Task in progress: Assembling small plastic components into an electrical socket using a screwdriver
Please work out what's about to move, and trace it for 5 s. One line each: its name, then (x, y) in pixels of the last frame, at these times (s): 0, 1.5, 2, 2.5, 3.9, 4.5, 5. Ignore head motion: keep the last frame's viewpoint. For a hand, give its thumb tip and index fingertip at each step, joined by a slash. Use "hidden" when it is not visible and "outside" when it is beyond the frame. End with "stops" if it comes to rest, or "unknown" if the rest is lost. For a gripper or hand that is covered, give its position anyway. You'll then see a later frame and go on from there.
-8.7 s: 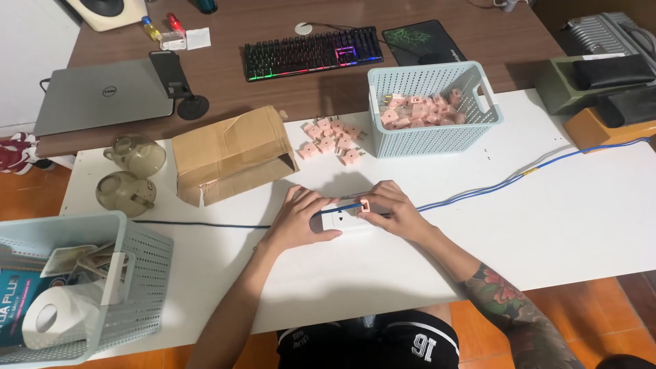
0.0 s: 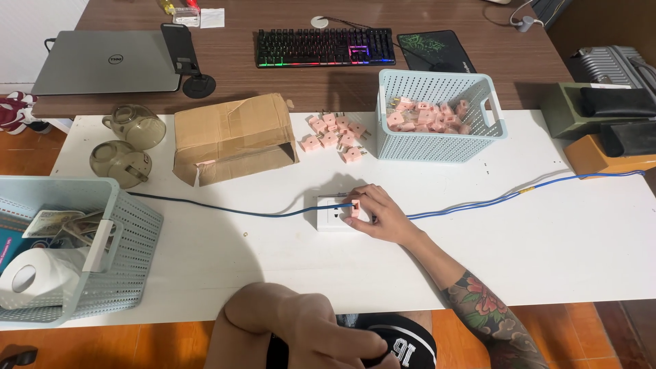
right hand: (346, 221)/(367, 219) (346, 221)/(346, 205) (344, 219)/(343, 203) (344, 219)/(344, 202) (350, 220)/(352, 208) (350, 220)/(364, 216) (379, 191)/(373, 167)

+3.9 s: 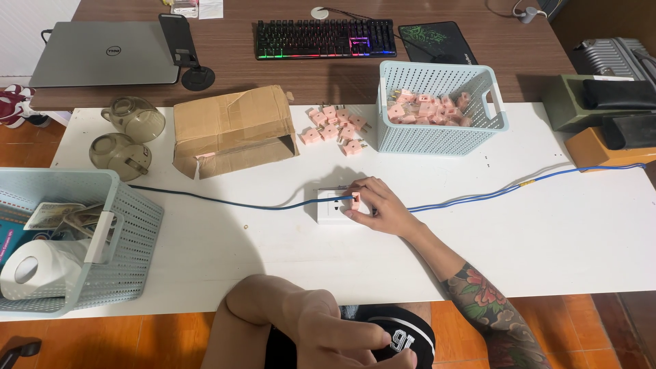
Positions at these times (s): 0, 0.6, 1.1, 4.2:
left hand: outside (386, 357)/outside outside/(430, 344) outside
right hand: (347, 213)/(349, 201) (347, 213)/(361, 210) (376, 184)/(371, 160) (341, 210)/(340, 188)

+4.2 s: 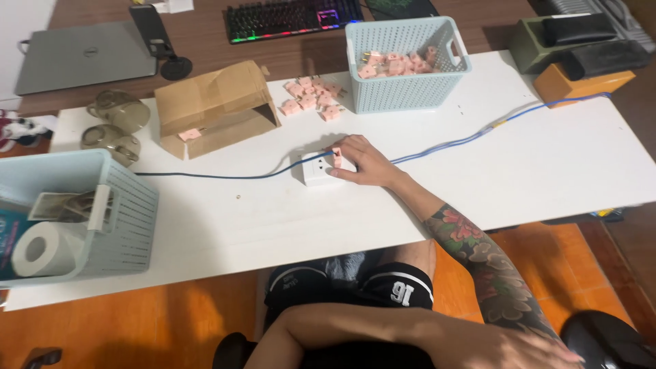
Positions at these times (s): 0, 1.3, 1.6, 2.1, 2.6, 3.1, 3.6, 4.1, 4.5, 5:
dark blue cable: (236, 177) (236, 177) (236, 177) (236, 177) (236, 177) (236, 177) (236, 177) (236, 177) (236, 177) (221, 165)
left hand: outside (551, 342)/(543, 338) (543, 323)/(541, 327) (514, 305)/(532, 304) (487, 286)/(508, 270) (459, 252)/(487, 257) (460, 254)/(486, 258) (362, 191)/(350, 149) (332, 173)/(330, 148) (335, 173)/(329, 152)
right hand: (330, 172)/(327, 152) (335, 171)/(334, 154) (335, 171)/(340, 159) (335, 169)/(339, 158) (338, 165)/(339, 153) (339, 164)/(340, 152) (339, 164)/(338, 150) (336, 159)/(336, 145) (335, 158)/(335, 148) (336, 158)/(335, 143)

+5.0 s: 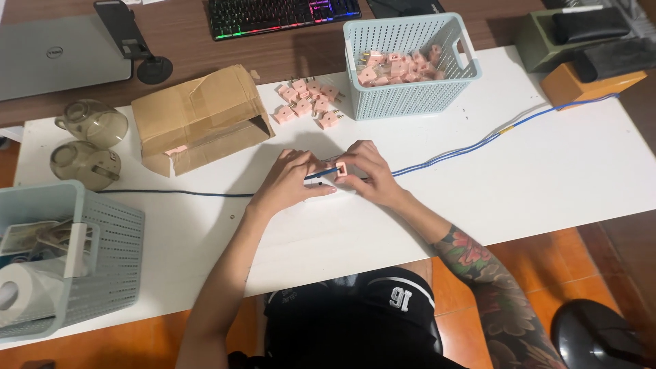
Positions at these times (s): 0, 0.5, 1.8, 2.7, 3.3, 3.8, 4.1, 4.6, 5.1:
pink wired plug: (341, 170) (307, 146) (295, 149) (325, 178) (330, 183) stops
dark blue cable: (210, 194) (204, 196) (203, 188) (207, 173) (202, 174) (200, 175) (199, 175) (200, 175) (206, 176)
white socket box: (322, 187) (329, 181) (339, 135) stops
clear-handled screwdriver: hidden (328, 159) (361, 155) (346, 162) (350, 157) (345, 165) (343, 170) (334, 171) (333, 174)
left hand: (334, 192)/(326, 168) (293, 150)/(298, 151) (298, 152)/(290, 157) (328, 189)/(328, 172) (333, 191)/(335, 174) (334, 194)/(335, 177) (333, 195)/(327, 184) stops
right hand: (335, 179)/(333, 161) (343, 150)/(334, 139) (353, 149)/(353, 124) (336, 171)/(330, 145) (353, 158)/(349, 139) (350, 163)/(341, 146) (347, 171)/(338, 158) (329, 177)/(322, 164) (330, 176)/(323, 162)

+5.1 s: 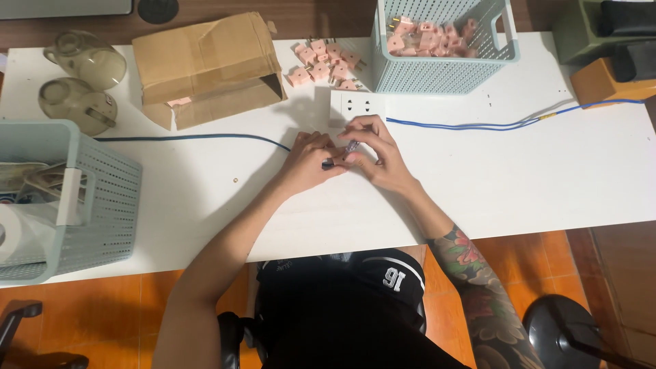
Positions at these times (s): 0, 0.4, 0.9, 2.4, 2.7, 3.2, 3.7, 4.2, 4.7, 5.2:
pink wired plug: (339, 161) (340, 161) (342, 160) (337, 162) (341, 150) (310, 121) (282, 106) (331, 153) (339, 161) (333, 163)
dark blue cable: (213, 135) (216, 135) (218, 135) (221, 136) (216, 134) (202, 133) (189, 136) (208, 147) (211, 148) (205, 147)
clear-handled screwdriver: (351, 149) (349, 149) (351, 150) (351, 153) (396, 122) (389, 159) (371, 152) (373, 157) (377, 158) (386, 138)
pink plug cover: hidden hidden hidden hidden hidden hidden hidden (332, 152) (340, 160) (356, 145)
left hand: (346, 169)/(342, 158) (346, 170)/(341, 156) (346, 172)/(342, 151) (339, 171)/(335, 150) (331, 149)/(337, 140) (295, 115)/(298, 109) (263, 102)/(270, 99) (319, 148)/(323, 141) (331, 173)/(335, 142) (336, 173)/(338, 156)
right hand: (347, 151)/(341, 134) (346, 153)/(341, 137) (354, 148)/(342, 137) (345, 151)/(340, 140) (389, 128)/(393, 108) (356, 163)/(346, 162) (329, 163)/(318, 155) (333, 168)/(335, 144) (339, 169)/(342, 151) (370, 147)/(370, 130)

